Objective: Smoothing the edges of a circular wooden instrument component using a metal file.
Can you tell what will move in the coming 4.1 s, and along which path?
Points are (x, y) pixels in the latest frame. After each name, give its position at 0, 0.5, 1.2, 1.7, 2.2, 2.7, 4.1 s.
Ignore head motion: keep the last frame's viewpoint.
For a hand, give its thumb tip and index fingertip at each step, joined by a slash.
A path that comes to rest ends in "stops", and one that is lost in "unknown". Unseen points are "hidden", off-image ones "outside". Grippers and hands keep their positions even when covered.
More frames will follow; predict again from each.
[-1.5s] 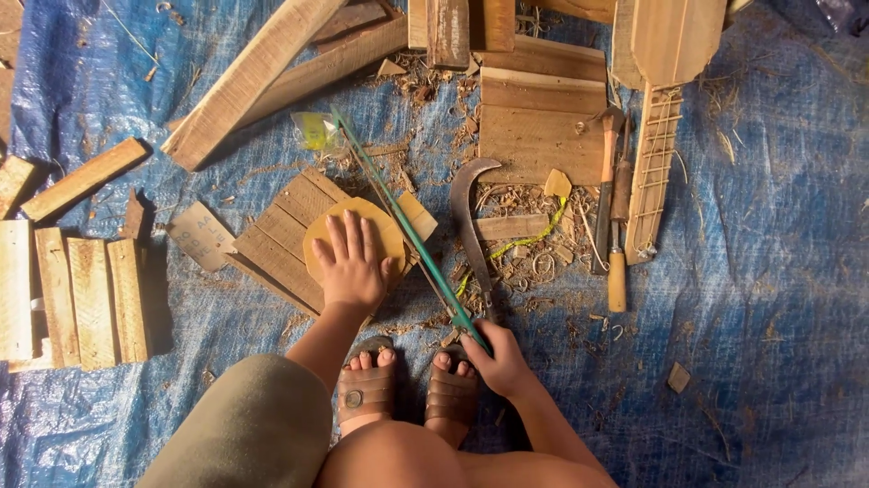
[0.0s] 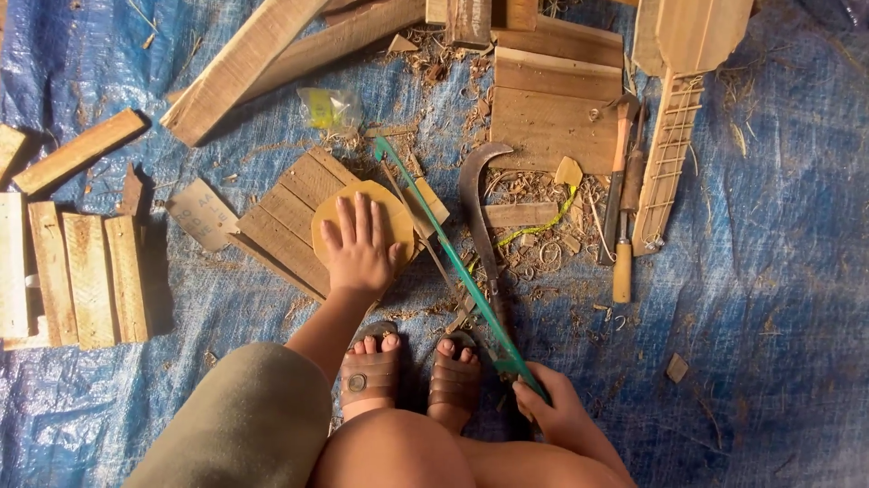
green hacksaw: (462, 275) (458, 261) (469, 253) (440, 268) (408, 203) (463, 289) (447, 283)
right hand: (513, 382)/(513, 391) (521, 364)/(516, 374) (538, 329)/(542, 360) (496, 369)/(503, 385) (452, 313)/(459, 329) (521, 398)/(524, 408) (518, 385)/(520, 392)

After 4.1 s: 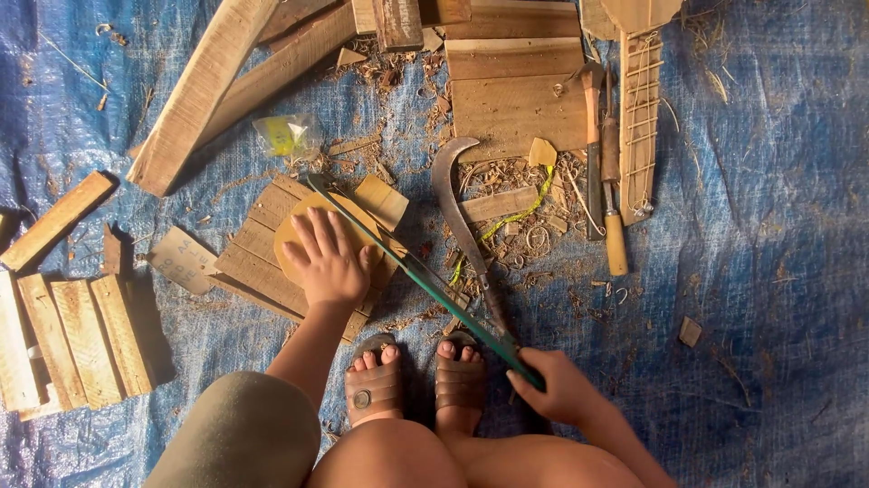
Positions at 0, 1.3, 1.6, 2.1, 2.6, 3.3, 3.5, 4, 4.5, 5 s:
green hacksaw: (426, 286) (455, 298) (402, 237) (440, 270) (436, 255) (367, 191) (368, 199) (387, 237) (367, 203) (409, 235)
left hand: (370, 244)/(331, 213) (368, 246)/(333, 213) (368, 248)/(333, 214) (368, 249)/(337, 213) (368, 250)/(335, 215) (370, 257)/(340, 218) (369, 257)/(340, 218) (371, 258)/(342, 219) (369, 258)/(340, 218) (374, 261)/(353, 220)
right hand: (510, 378)/(515, 385) (533, 398)/(541, 412) (478, 331)/(479, 341) (510, 376)/(507, 386) (518, 339)/(524, 357) (430, 302)/(439, 319) (426, 321)/(430, 337) (439, 341)/(443, 356) (426, 321)/(428, 331) (458, 346)/(457, 350)

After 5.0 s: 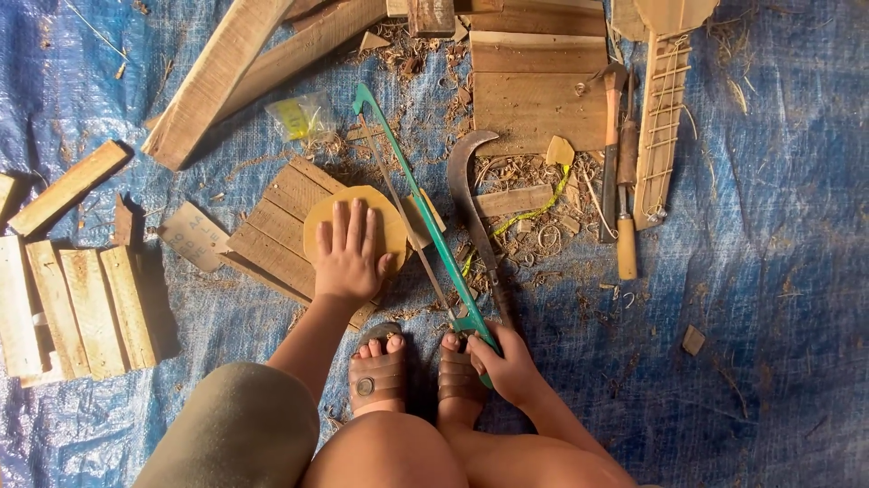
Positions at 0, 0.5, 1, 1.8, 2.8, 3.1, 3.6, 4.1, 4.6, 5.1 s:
green hacksaw: (429, 229) (438, 253) (463, 247) (408, 208) (409, 197) (413, 211) (440, 245) (426, 239) (424, 237) (405, 214)
round wooden piece with short neck: (360, 230) (361, 230) (361, 229) (357, 230) (355, 225) (353, 223) (352, 220) (353, 225) (345, 220) (344, 220)
left hand: (391, 252)/(372, 209) (393, 249)/(371, 206) (398, 253)/(376, 208) (395, 253)/(370, 211) (391, 245)/(368, 202) (390, 241)/(366, 200) (390, 246)/(367, 203) (390, 242)/(365, 200) (386, 237)/(356, 196) (385, 237)/(352, 197)
right hand: (471, 342)/(469, 347) (486, 368)/(489, 377) (521, 320)/(527, 347) (452, 309)/(459, 334) (457, 298)/(457, 309) (455, 321)/(450, 325) (491, 344)/(491, 360) (467, 346)/(463, 356) (480, 340)/(484, 352) (468, 324)/(473, 338)

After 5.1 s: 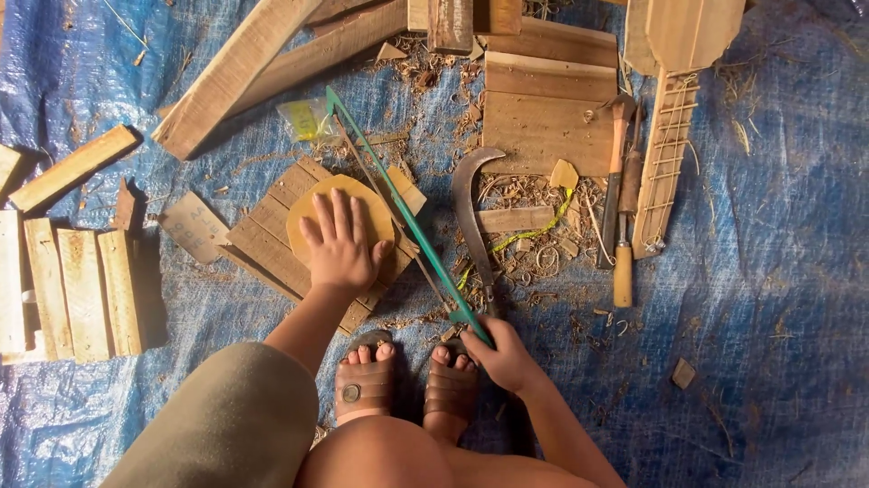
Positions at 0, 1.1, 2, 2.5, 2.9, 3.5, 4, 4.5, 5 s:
green hacksaw: (409, 220) (435, 246) (395, 216) (447, 261) (425, 247) (405, 223) (425, 258) (430, 253) (383, 201)
round wooden piece with short neck: (346, 221) (362, 251) stops
left hand: (386, 241)/(355, 199) (403, 271)/(369, 224) (404, 273)/(367, 225) (404, 271)/(368, 226) (401, 268)/(366, 225) (404, 267)/(365, 225) (407, 267)/(368, 224) stops
right hand: (463, 334)/(467, 349) (507, 332)/(510, 358) (451, 336)/(449, 354) (519, 355)/(521, 381) (491, 338)/(489, 356) (475, 330)/(468, 361) (491, 349)/(492, 384) (489, 358)/(487, 382) (451, 317)/(448, 325)

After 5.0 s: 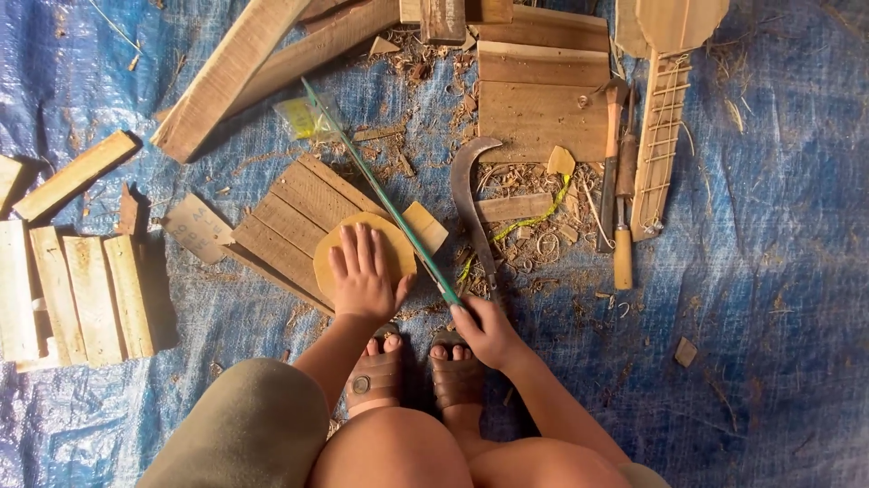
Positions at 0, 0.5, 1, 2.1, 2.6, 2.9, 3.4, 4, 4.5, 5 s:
green hacksaw: (386, 203) (456, 291) (390, 213) (453, 289) (397, 202) (460, 294) (393, 192) (444, 274) (442, 260) (427, 266)
right hand: (458, 316)/(455, 324) (526, 386)/(530, 406) (465, 306)/(470, 338) (519, 387)/(517, 404) (467, 316)/(454, 320) (529, 391)/(529, 411) (460, 298)/(467, 333) (520, 376)/(523, 397) (514, 347)/(514, 369) (491, 371)/(477, 371)

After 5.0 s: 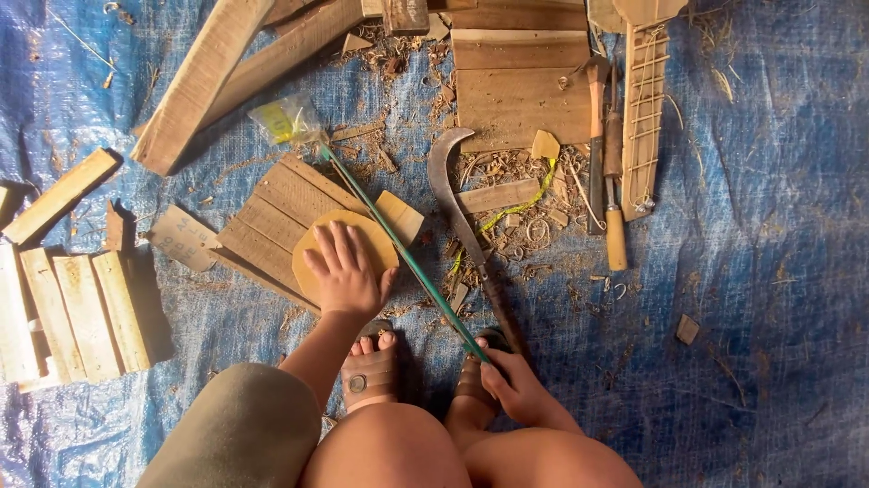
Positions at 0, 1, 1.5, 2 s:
green hacksaw: (414, 266) (430, 265) (420, 252) (403, 223)
left hand: (394, 266)/(353, 228) (399, 267)/(367, 218) stops
right hand: (484, 367)/(471, 367) (488, 379)/(480, 399) (484, 352)/(468, 358) (467, 314)/(467, 337)

